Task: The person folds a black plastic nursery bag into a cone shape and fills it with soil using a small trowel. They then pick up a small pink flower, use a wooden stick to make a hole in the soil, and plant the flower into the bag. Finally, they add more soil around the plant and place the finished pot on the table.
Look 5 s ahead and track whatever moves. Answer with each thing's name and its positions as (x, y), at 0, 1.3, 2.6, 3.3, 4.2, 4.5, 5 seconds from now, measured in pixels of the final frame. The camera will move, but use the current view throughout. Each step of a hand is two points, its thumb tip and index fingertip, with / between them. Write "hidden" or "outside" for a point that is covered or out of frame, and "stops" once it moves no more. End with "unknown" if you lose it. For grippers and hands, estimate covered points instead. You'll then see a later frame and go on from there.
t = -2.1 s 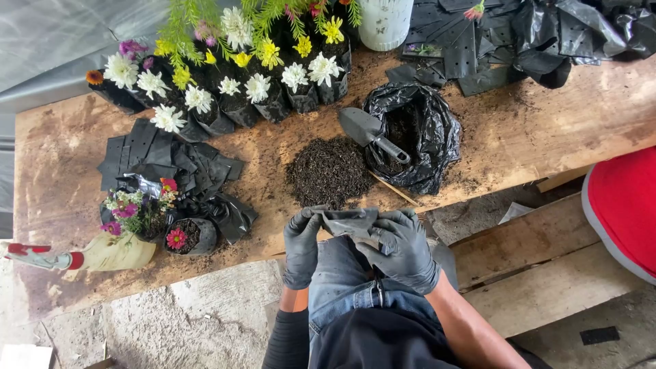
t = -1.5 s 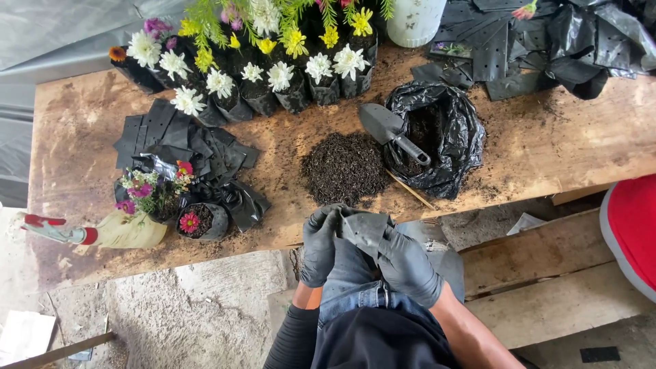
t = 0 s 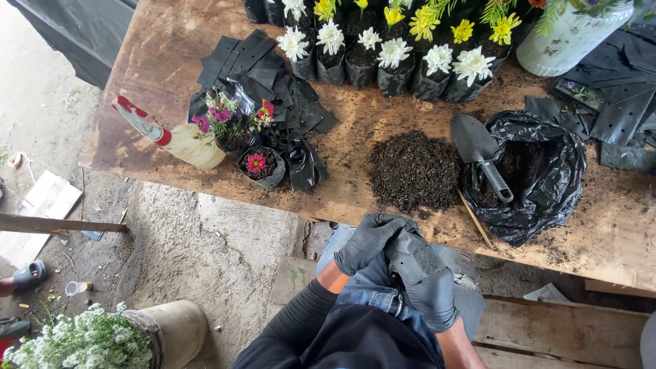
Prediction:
small black plastic nursery bag: (412, 256) (410, 250) (409, 250) (364, 179) (364, 179) (368, 179) (378, 179)
small dark garden trowel: (481, 155) (481, 155) (481, 155) (483, 159) (508, 224) (496, 248) (471, 214)
left hand: (403, 221)/(412, 222) (392, 228)/(405, 218) (387, 224)/(409, 216) (342, 178)/(361, 165) (364, 177)/(377, 168) stops
right hand: (399, 258)/(410, 242) (413, 266)/(416, 252) (401, 269)/(415, 235) (489, 193)/(503, 173) (529, 257)/(545, 249) (512, 266)/(527, 259) (471, 211)/(478, 208)

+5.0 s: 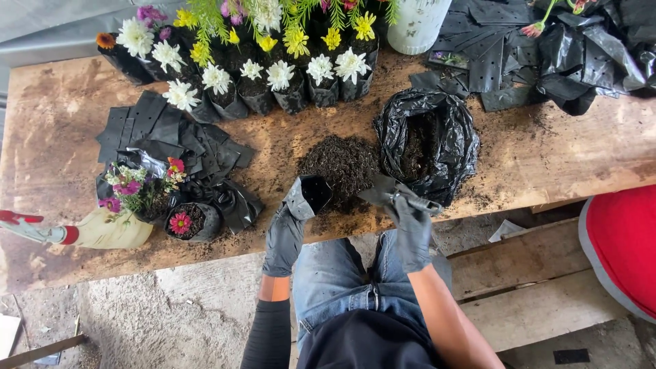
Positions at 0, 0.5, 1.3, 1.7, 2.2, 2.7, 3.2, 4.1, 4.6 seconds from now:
small black plastic nursery bag: (308, 196) (310, 195) (310, 197) (286, 193) (299, 199) (320, 200) (320, 197) (304, 202) (321, 196)
small dark garden trowel: (398, 197) (404, 194) (355, 194) (412, 217) (376, 197) (401, 190) (379, 193) (382, 203) (402, 195)
left hand: (298, 198)/(302, 186) (290, 201)/(291, 189) (297, 203)/(308, 195) (269, 200)/(281, 189) (280, 205)/(294, 196) (299, 204)/(311, 199) (304, 203)/(317, 195) (279, 206)/(293, 197) (299, 205)/(307, 199)
right hand: (396, 194)/(402, 188) (407, 193)/(412, 186) (345, 196)/(345, 199) (426, 206)/(425, 212) (383, 189)/(383, 182) (414, 182)/(410, 176) (377, 190)/(381, 191) (387, 198)/(391, 197) (408, 191)/(413, 185)

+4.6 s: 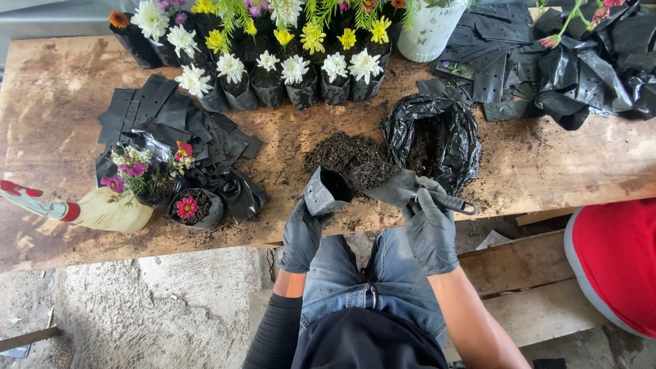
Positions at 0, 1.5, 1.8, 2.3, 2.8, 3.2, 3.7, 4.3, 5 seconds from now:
small black plastic nursery bag: (327, 192) (345, 192) (346, 195) (343, 199) (343, 195) (338, 196) (337, 201) (341, 199) (343, 197)
small dark garden trowel: (413, 192) (403, 208) (397, 212) (404, 210) (393, 211) (388, 216) (361, 198) (416, 206) (410, 192)
left hand: (305, 198)/(312, 193) (327, 189)/(318, 174) (340, 177)/(331, 167) (337, 204)/(338, 183) (333, 183)/(332, 179) (329, 190)/(327, 187) (324, 189)/(325, 194) (328, 185)/(326, 177) (329, 196)/(326, 180)
right hand: (418, 188)/(422, 183) (398, 205)/(404, 198) (390, 211)/(395, 201) (399, 209)/(406, 199) (390, 213)/(394, 206) (382, 224)/(383, 215) (350, 202)/(345, 189) (420, 203)/(426, 201) (420, 194)/(427, 189)

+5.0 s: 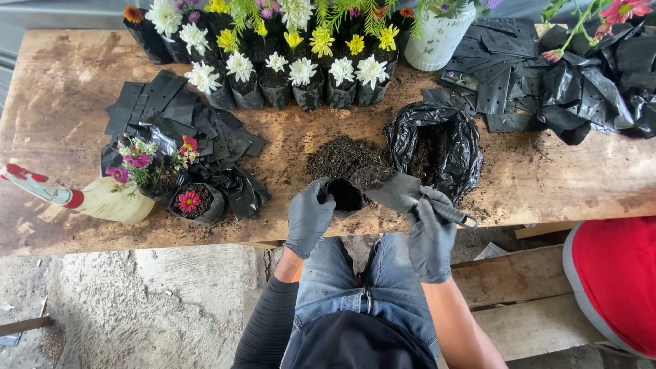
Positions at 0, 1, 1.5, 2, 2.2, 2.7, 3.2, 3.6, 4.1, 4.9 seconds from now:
small dark garden trowel: (412, 197) (435, 203) (394, 188) (413, 191) (416, 196) (383, 201) (378, 205) (430, 201) (390, 189) (391, 202)
left hand: (332, 197)/(329, 181) (305, 173)/(311, 160) (335, 163)/(345, 155) (319, 168)/(328, 159) (324, 184)/(324, 176) (332, 190)/(333, 179) (328, 188)/(332, 177) (308, 176)/(315, 169) (330, 168)/(339, 160) (325, 183)/(329, 177)
right hand: (422, 200)/(429, 195) (440, 203)/(450, 200) (395, 184)/(400, 181) (419, 189)/(423, 185) (423, 191)/(428, 187) (380, 201)/(384, 196) (370, 207)/(374, 204) (434, 197)/(442, 193) (393, 187)/(400, 185) (394, 202)/(395, 200)

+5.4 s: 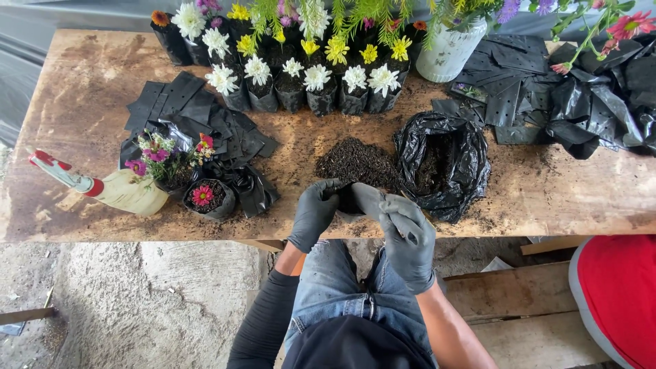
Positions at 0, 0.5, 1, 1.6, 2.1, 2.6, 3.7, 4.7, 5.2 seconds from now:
small dark garden trowel: (381, 208) (429, 206) (402, 194) (390, 207) (388, 211) (422, 205) (401, 210) (427, 212) (395, 192)
left hand: (339, 192)/(342, 179) (321, 173)/(323, 166) (338, 162)/(346, 155) (342, 189)/(343, 182) (339, 188)/(342, 182) (353, 191)/(339, 171) (337, 185)/(340, 175) (349, 179)/(347, 173) (338, 166)/(338, 156)
right hand: (378, 211)/(380, 208) (433, 203)/(442, 202) (403, 190)/(406, 185) (389, 210)/(393, 204) (386, 221)/(392, 213) (430, 203)/(438, 201) (395, 216)/(407, 208) (437, 207)/(445, 207) (398, 186)/(404, 184)

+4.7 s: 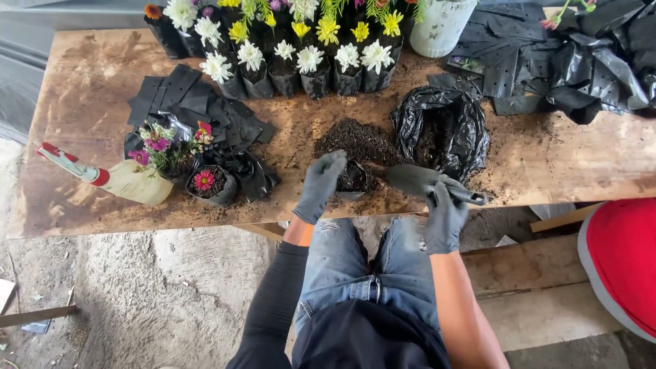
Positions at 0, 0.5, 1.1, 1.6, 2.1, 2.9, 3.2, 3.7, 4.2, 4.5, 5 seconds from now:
small dark garden trowel: (427, 184) (395, 167) (414, 173) (389, 180) (421, 183) (403, 180) (403, 178) (418, 181) (413, 176) (407, 177) (406, 180)
left hand: (347, 156)/(346, 151) (337, 147)/(337, 138) (333, 148)/(337, 140) (341, 168)/(345, 155) (353, 168)/(352, 158) (341, 167)/(342, 156) (354, 167)/(354, 159) (359, 181)/(346, 160) (355, 183)/(340, 156) (344, 180)/(339, 161) (339, 169)/(339, 158)
right hand: (437, 179)/(445, 179) (397, 161)/(403, 159) (418, 173)/(426, 169) (392, 180)/(399, 175) (431, 178)/(441, 175) (407, 176)/(416, 173) (410, 176)/(417, 172) (427, 175)/(438, 172) (422, 170)/(430, 168) (415, 172)/(423, 169) (413, 176)/(423, 173)

